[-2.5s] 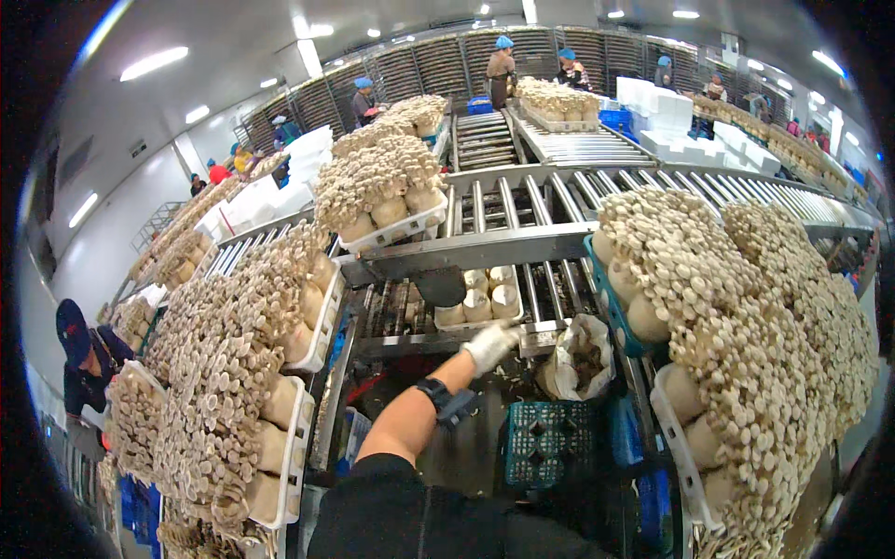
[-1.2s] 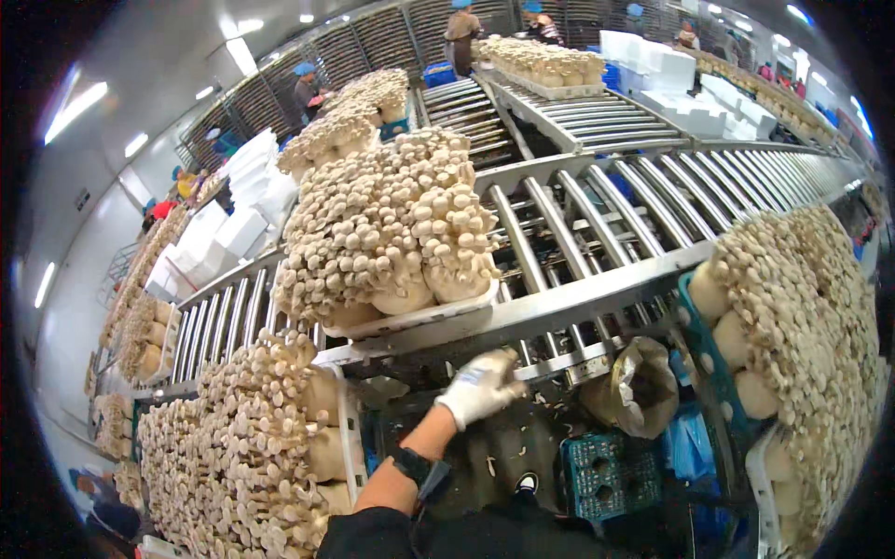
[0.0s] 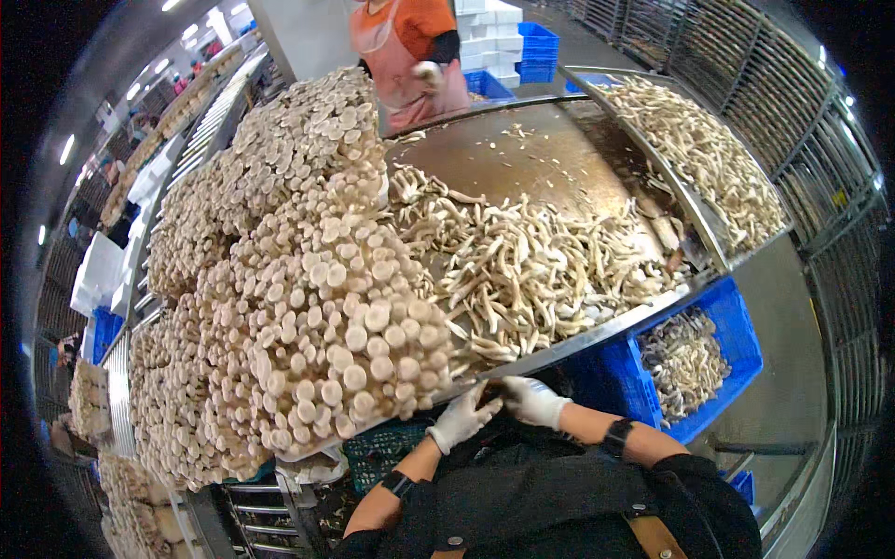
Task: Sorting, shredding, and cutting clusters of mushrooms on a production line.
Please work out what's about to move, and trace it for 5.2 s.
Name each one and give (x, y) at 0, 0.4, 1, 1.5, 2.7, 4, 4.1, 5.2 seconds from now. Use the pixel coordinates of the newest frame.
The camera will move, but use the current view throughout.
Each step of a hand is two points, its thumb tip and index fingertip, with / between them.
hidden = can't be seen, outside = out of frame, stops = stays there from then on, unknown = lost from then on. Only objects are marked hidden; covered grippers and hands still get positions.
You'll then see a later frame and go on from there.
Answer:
white tray of mushroom bottles: (329, 333) (329, 333) (329, 333) (317, 358) (347, 340) (386, 339) (388, 337) (395, 301)
wooden-handled cleaver: (661, 228) (661, 228) (661, 228) (661, 228) (661, 228) (653, 236) (655, 235) (463, 291)
pile of loose mushroom stems: (531, 273) (523, 245) (510, 229) (524, 217) (560, 222) (552, 157) stops
left hand: (495, 404)/(481, 384) (491, 404)/(473, 389) (514, 276)/(498, 274) (440, 448)/(437, 442) (298, 479)/(299, 468) (368, 477)/(355, 460) (367, 468)/(353, 453) (363, 330)/(360, 301)
right hand: (509, 399)/(500, 381) (531, 294)/(524, 277) (553, 274)/(548, 271) (444, 243)/(433, 242) (511, 325)/(504, 322) (654, 256)/(657, 252) (655, 255)/(658, 252) (625, 315)/(603, 282)

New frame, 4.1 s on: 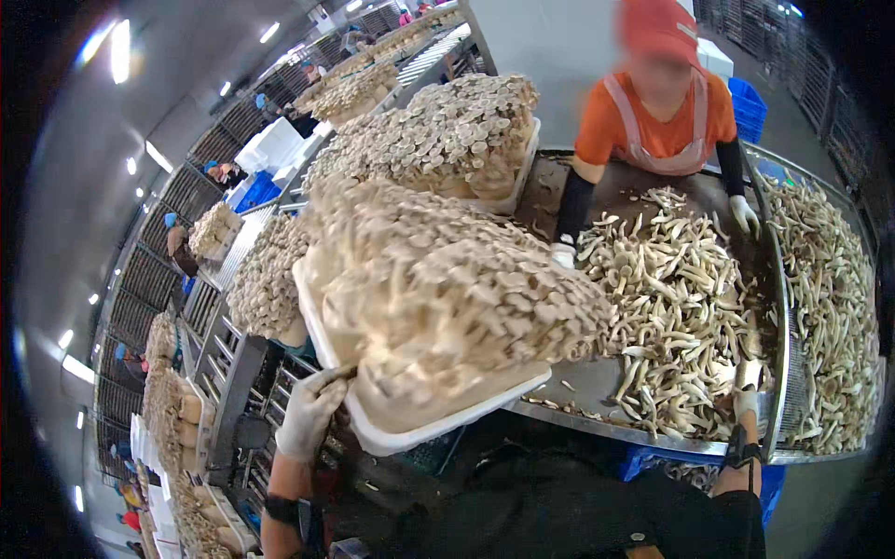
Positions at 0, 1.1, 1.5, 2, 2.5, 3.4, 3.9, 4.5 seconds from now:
white tray of mushroom bottles: (436, 321) (451, 300) (451, 300) (451, 300) (451, 300) (451, 300) (451, 300) (460, 295)
wooden-handled cleaver: (750, 373) (449, 320) (554, 273) (515, 302) (510, 300) (525, 278) (575, 311) (555, 295)
mushroom cluster: hidden (562, 243) (562, 243) (542, 263) (536, 267) (539, 243) (580, 229) (581, 219)
left hand: (346, 384)/(351, 373) (391, 307)/(400, 289) (406, 279)/(419, 250) (575, 238)/(603, 221) (552, 238)/(584, 232) (607, 224)/(609, 210) (618, 227)/(624, 161) (477, 323)/(499, 268)
right hand: (738, 393)/(743, 392) (553, 418)/(549, 380) (608, 369)/(622, 349) (610, 389)/(619, 379) (602, 389)/(613, 382) (586, 321)/(589, 306) (624, 394)/(631, 367) (591, 350)/(593, 340)

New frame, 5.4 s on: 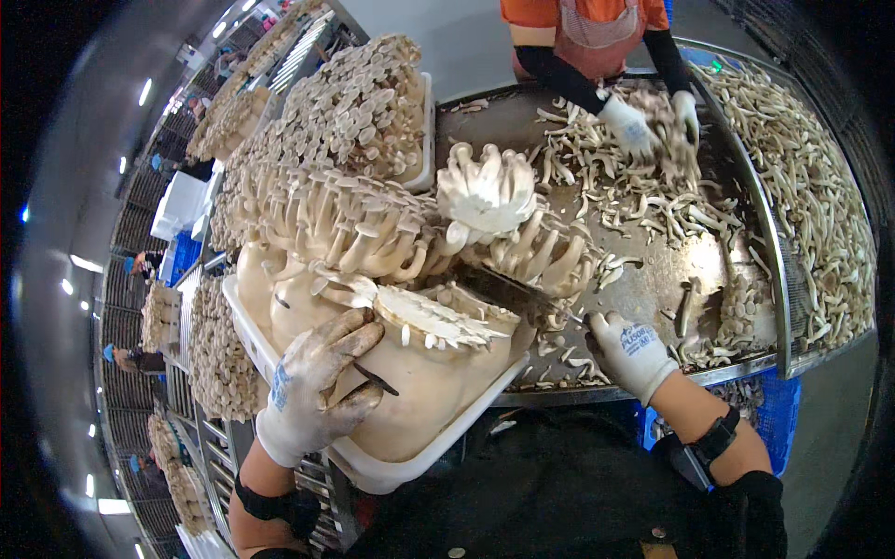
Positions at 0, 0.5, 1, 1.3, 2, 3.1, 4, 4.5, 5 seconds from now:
white tray of mushroom bottles: (385, 342) (384, 344) (379, 344) (372, 344) (357, 343) (373, 348) (360, 346) (355, 332) (365, 336)
wooden-handled cleaver: (506, 293) (508, 283) (557, 268) (624, 254) (265, 243) (376, 261) (392, 252) (401, 246) (450, 224)
mushroom cluster: (487, 193) (487, 193) (499, 188) (526, 199) stops
mushroom cluster: (545, 252) (547, 245) (586, 196) (639, 219) hidden (615, 227) stops
mushroom cluster: (357, 235) (357, 235) (357, 235) (357, 235) (357, 235) (387, 218) (451, 104) stops
left hand: (370, 391)/(370, 329) (391, 393)/(396, 320) (356, 396)/(345, 352) (320, 362)/(309, 317) (330, 386)/(313, 362) (368, 198)/(367, 158) (367, 381)/(368, 315) (375, 386)/(368, 324) (372, 380)/(351, 299)
right hand: (597, 341)/(601, 330) (594, 316)/(591, 305) (620, 287)/(618, 273) (704, 289)/(699, 265) (363, 292)/(368, 263) (421, 280)/(421, 260) (424, 256)/(449, 263) (442, 248)/(453, 249) (506, 241)/(502, 233)

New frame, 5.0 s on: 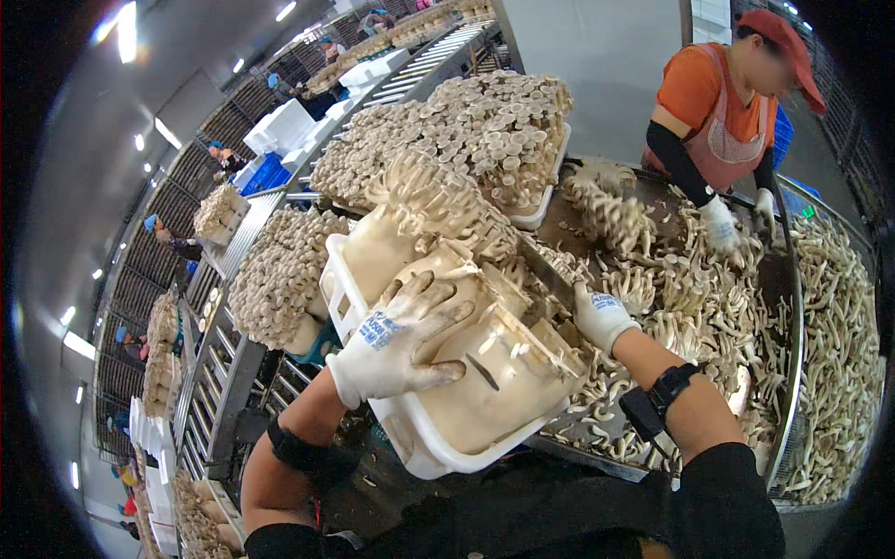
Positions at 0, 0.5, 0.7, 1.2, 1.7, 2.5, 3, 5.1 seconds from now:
wooden-handled cleaver: (545, 273) (540, 287) (553, 315) (529, 297) (541, 283) (588, 307) (325, 212) (442, 222)
left hand: (452, 375)/(464, 303) (455, 369)/(467, 303) (453, 370)/(464, 307) (448, 370)/(452, 304) (454, 364)/(459, 302) (429, 302)/(412, 250) (286, 229)/(306, 212) (367, 237)/(363, 231)
right hand: (584, 307)/(583, 299) (589, 318)/(591, 314) (594, 334)/(592, 328) (575, 325)/(573, 319) (580, 317)/(578, 307) (630, 316)/(630, 310) (418, 250)/(411, 237) (486, 255)/(486, 243)

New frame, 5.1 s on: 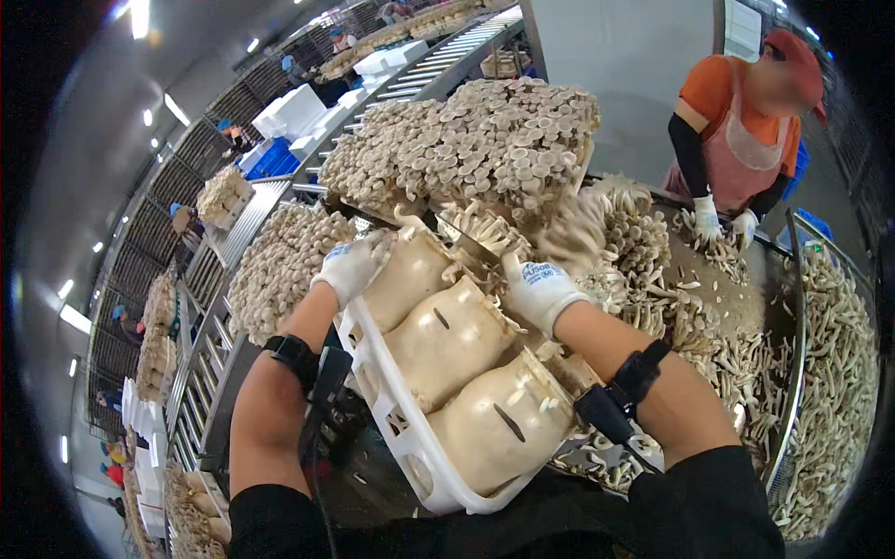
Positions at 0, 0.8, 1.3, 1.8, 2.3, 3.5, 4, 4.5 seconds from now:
white tray of mushroom bottles: (454, 363) (447, 379) (453, 385) (460, 385) (443, 391) (486, 376) (479, 373) (479, 373)
wooden-handled cleaver: (468, 245) (497, 255) (494, 272) (511, 264) hidden (694, 436) (685, 452) (685, 452)
left hand: (386, 251)/(381, 242) (360, 285)/(355, 271) (383, 268)/(374, 267) (394, 257)/(381, 252) (333, 302)/(316, 279) (353, 375)/(352, 358) (415, 399)/(422, 374) (421, 407)/(429, 395)
right hand: (512, 285)/(512, 270) (541, 286)/(537, 270) (530, 291)/(527, 278) (535, 271)/(534, 257) (542, 295)/(537, 288) (691, 420)/(702, 408) (585, 374)/(594, 358) (539, 443)/(552, 418)

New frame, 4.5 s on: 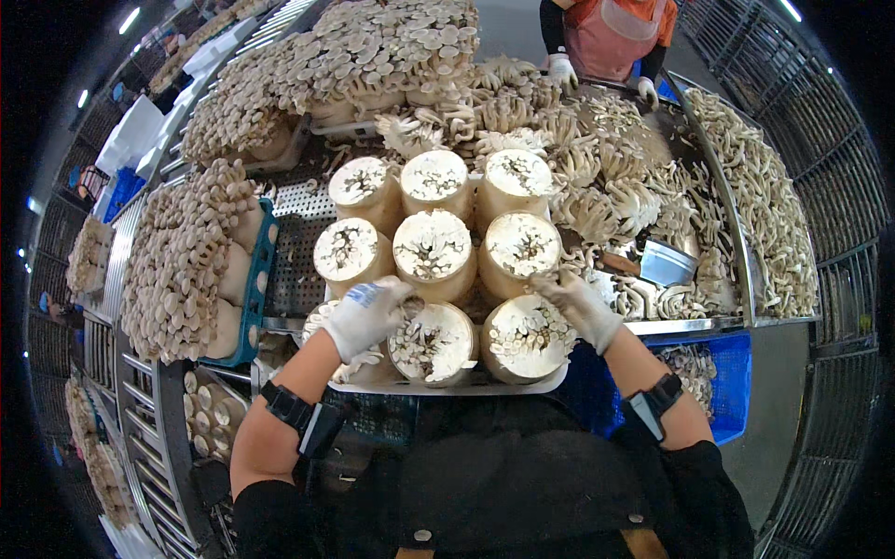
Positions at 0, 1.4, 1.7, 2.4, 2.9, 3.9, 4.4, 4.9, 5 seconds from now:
white tray of mushroom bottles: (436, 273) (436, 273) (436, 273) (454, 291) (367, 395) (246, 457) (265, 481) (259, 470) (254, 473)
left hand: (413, 311)/(413, 295) (548, 253)/(553, 220) (280, 291)/(275, 276) (372, 359)/(377, 368) (356, 466)/(363, 467) (253, 497)/(258, 494) (280, 518)/(275, 524) (280, 484)/(280, 476) (270, 485)/(270, 478)
right hand: (554, 294)/(550, 268) (711, 387)/(711, 380) (615, 293)/(607, 283) (546, 193)/(537, 199) (404, 291)/(393, 278) (247, 395)/(245, 407) (290, 435)/(293, 436) (280, 429)/(283, 432) (269, 436)/(270, 440)

